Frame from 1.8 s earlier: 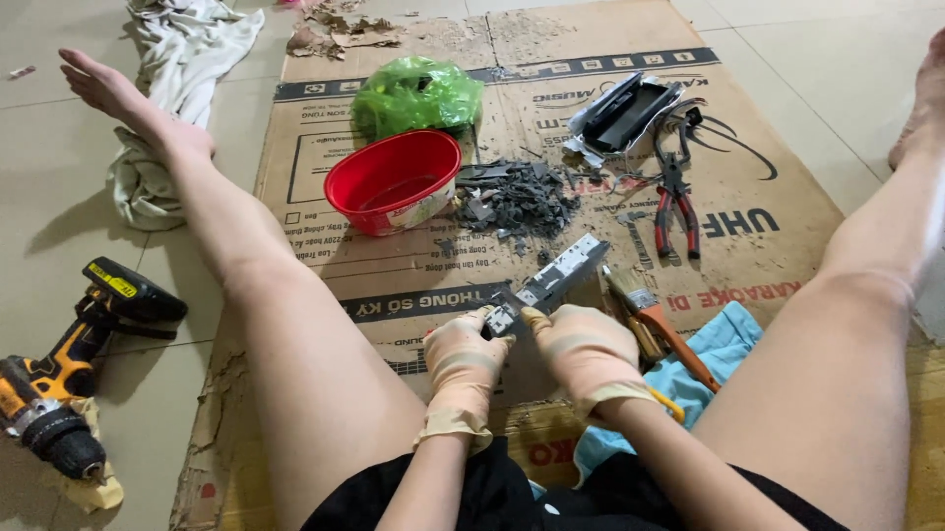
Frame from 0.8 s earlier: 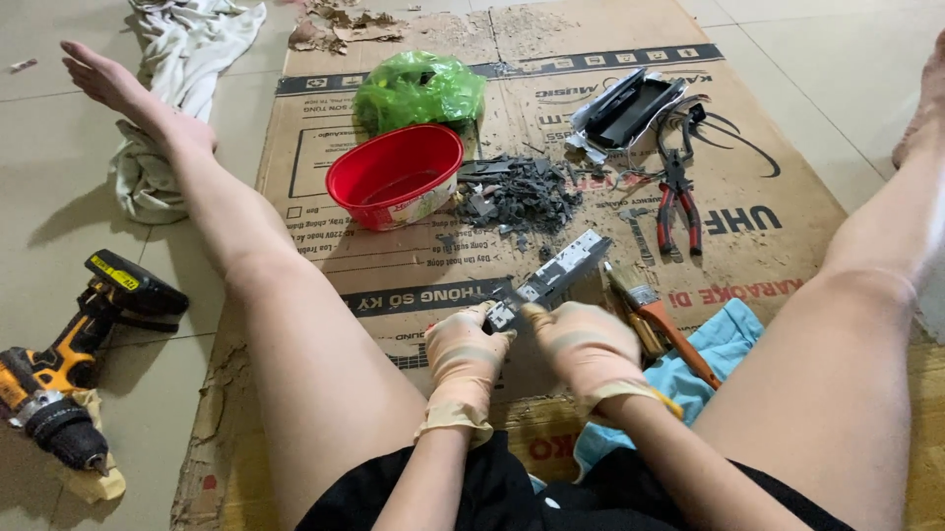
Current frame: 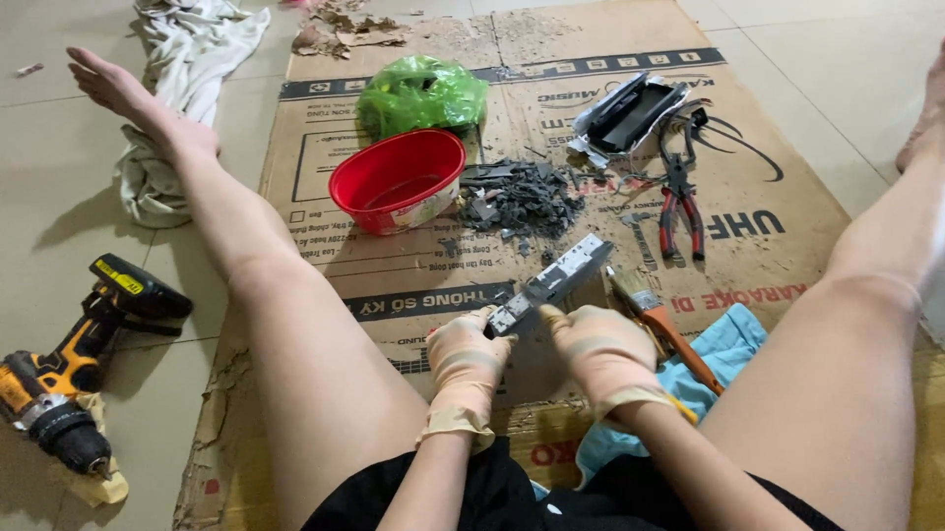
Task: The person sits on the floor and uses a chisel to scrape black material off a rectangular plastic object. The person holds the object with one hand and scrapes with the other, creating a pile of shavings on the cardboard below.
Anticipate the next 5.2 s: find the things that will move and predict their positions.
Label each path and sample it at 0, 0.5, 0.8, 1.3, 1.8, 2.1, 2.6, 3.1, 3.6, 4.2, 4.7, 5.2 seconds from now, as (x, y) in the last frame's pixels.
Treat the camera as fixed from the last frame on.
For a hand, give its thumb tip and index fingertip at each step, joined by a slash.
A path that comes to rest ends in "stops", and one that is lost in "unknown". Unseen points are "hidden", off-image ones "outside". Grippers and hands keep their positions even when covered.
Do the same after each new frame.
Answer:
right hand: (553, 313)/(565, 348) (548, 319)/(559, 348) (542, 324)/(553, 350) (543, 328)/(550, 360) (553, 328)/(563, 357) (554, 333)/(561, 363) (552, 318)/(564, 352) (557, 334)/(558, 360) (550, 333)/(554, 365) (551, 329)/(557, 364) (546, 326)/(547, 351) (533, 321)/(546, 352)

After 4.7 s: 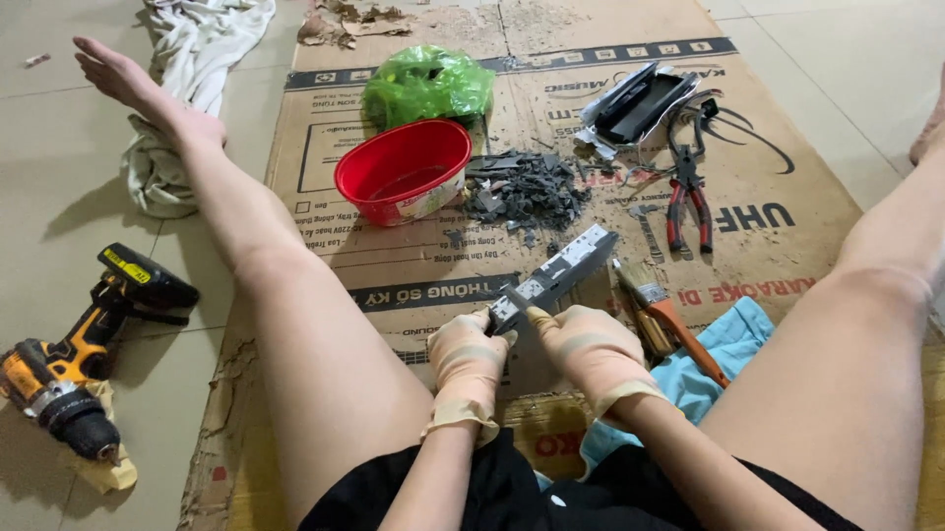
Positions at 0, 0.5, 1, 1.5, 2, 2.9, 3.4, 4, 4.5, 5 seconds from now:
yellow-handled knife: (589, 351) (583, 351) (591, 354) (589, 363) (586, 364) (595, 348) (600, 342) (620, 324) (639, 303) (701, 271)
right hand: (547, 317)/(548, 342) (534, 312)/(548, 342) (537, 317)/(552, 350) (528, 323)/(545, 359) (525, 333)/(541, 360) (541, 309)/(557, 341) (547, 309)/(563, 330) (569, 291)/(579, 314) (591, 273)/(599, 296) (663, 251)/(675, 263)

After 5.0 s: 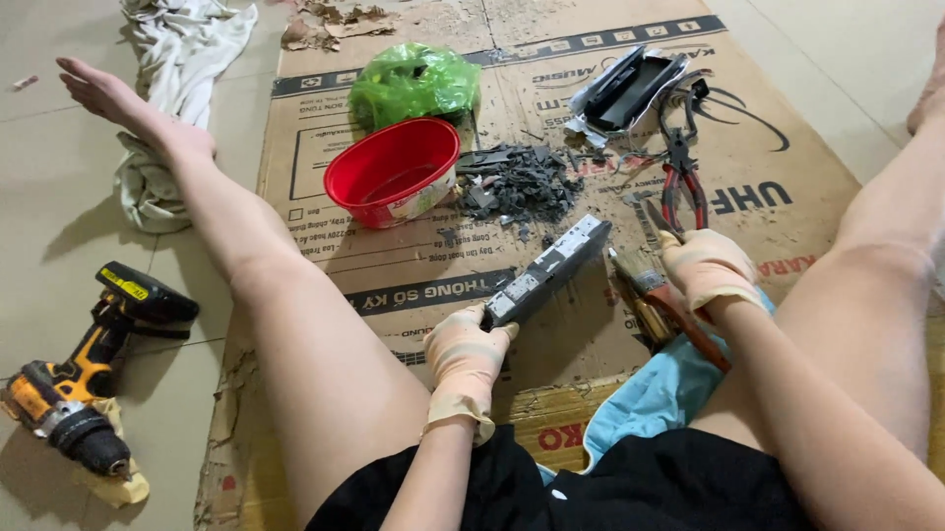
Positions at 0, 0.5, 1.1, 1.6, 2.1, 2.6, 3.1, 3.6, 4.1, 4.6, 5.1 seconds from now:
yellow-handled knife: (703, 267) (699, 275) (699, 275) (699, 275) (699, 275) (699, 275) (699, 275) (699, 275) (697, 269) (708, 274) (618, 259)
orange-handled paintbrush: (664, 298) (663, 300) (567, 313) (551, 310) (557, 295) (631, 242) (692, 251) (608, 261) (672, 290) stops
left hand: (507, 330)/(491, 307) (522, 333)/(490, 306) (500, 346)/(485, 311) (506, 344)/(489, 318) (509, 342)/(490, 323) (507, 346)/(488, 320) (502, 341)/(485, 312) (497, 347)/(489, 330) (501, 345)/(487, 331) (502, 344)/(489, 327) (508, 337)/(493, 305)
right hand: (665, 248)/(678, 260) (669, 320)/(682, 309) (566, 319)/(573, 333) (550, 329)/(557, 335) (567, 324)/(566, 323) (629, 258)/(634, 268) (647, 270)/(643, 280) (609, 272)/(611, 280) (698, 264)/(695, 264) (712, 277)/(723, 277) (596, 255)/(602, 254)

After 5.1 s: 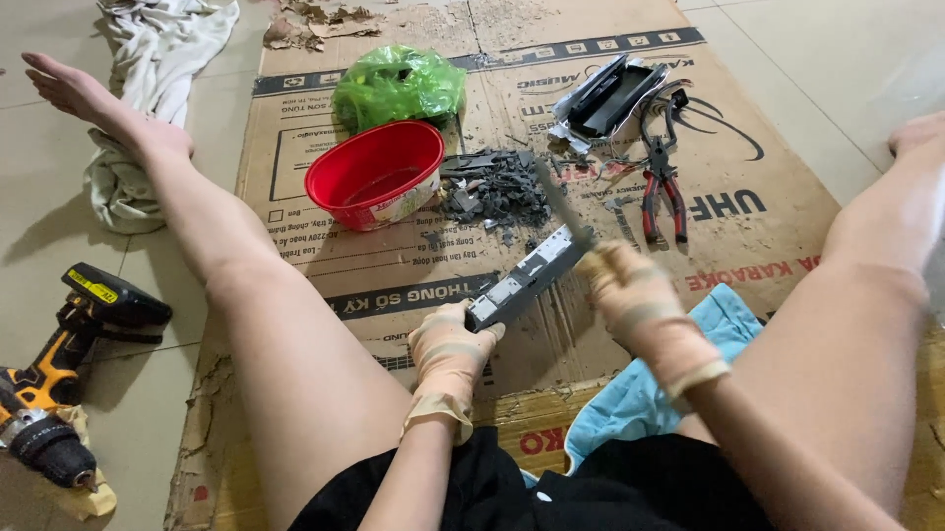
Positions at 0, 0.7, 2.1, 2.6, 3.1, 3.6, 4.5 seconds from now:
yellow-handled knife: (594, 258) (588, 324) (579, 310) (586, 323) (579, 317) (584, 317) (599, 315)
left hand: (488, 336)/(473, 305) (488, 338)/(474, 316) (490, 342)/(479, 327) stops
right hand: (573, 254)/(579, 254) (582, 323)/(584, 330) (564, 301)/(571, 307) (562, 320)/(560, 311) (552, 313)/(553, 307) (557, 307)/(558, 306) (573, 301)/(569, 299)

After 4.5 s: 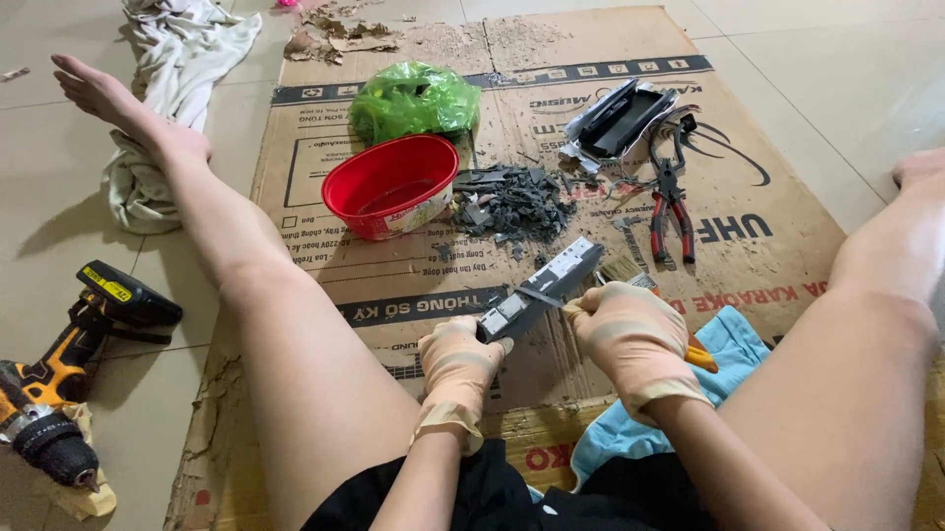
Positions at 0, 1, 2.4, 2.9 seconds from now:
yellow-handled knife: (608, 324) (575, 327) (615, 329) (609, 332)
left hand: (495, 350)/(479, 332) (512, 259)/(506, 273) (510, 315)/(500, 303) (511, 318)/(498, 303)
right hand: (581, 310)/(577, 307) (560, 316)/(551, 333) (560, 306)/(573, 321) (556, 312)/(568, 326)

